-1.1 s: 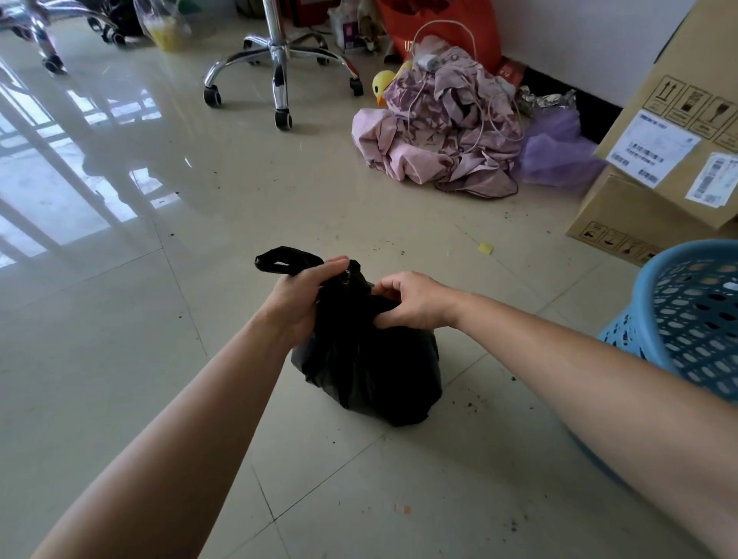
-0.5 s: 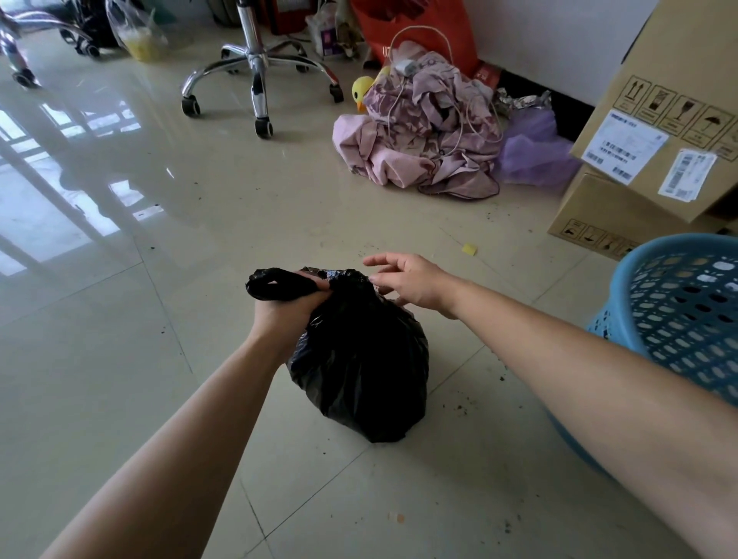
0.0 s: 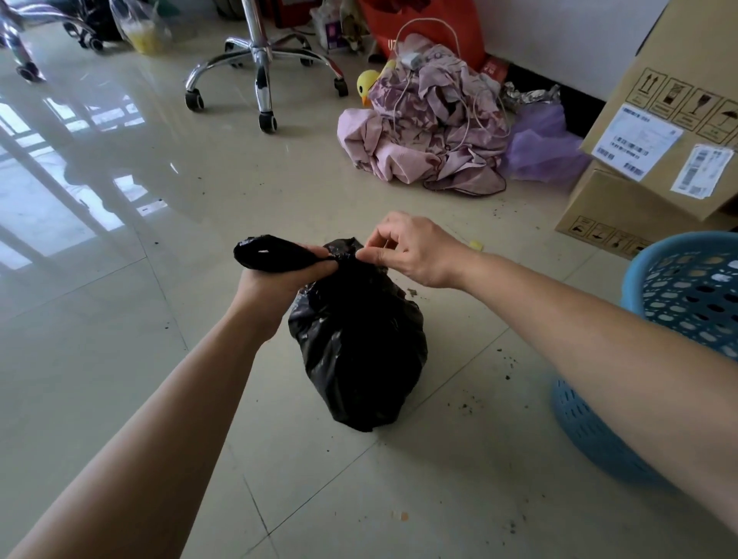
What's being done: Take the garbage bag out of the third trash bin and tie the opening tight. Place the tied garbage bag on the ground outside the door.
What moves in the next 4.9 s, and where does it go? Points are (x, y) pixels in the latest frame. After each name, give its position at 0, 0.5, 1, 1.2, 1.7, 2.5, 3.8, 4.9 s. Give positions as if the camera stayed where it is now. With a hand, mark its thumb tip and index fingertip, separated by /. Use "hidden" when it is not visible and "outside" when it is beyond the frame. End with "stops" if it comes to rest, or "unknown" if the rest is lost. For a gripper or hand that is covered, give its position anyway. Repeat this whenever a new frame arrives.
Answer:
black garbage bag: (357, 340) (369, 327) (358, 321) (345, 314) hidden hidden hidden hidden
left hand: (334, 269)/(323, 255) (325, 309)/(317, 300) (321, 307)/(320, 313) (295, 292)/(298, 307) unknown
right hand: (357, 253)/(368, 255) (397, 285)/(405, 281) (391, 303)/(402, 278) (384, 299)/(386, 273) unknown

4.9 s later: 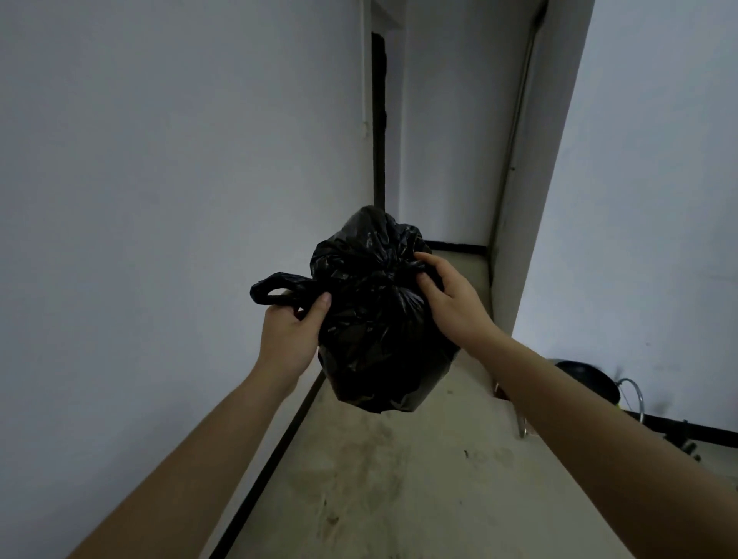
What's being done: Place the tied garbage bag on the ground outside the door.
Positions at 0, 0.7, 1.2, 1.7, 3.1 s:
black garbage bag: (381, 313) (412, 182) (384, 171) (392, 198) (370, 316)
left hand: (328, 294)/(335, 294) (393, 174)/(395, 174) (371, 168)/(372, 168) (379, 190)/(380, 193) (362, 315)/(357, 318)
right hand: (419, 273)/(414, 253) (432, 172)/(440, 162) (398, 167)/(399, 160) (403, 191)/(404, 201) (378, 313)/(379, 315)

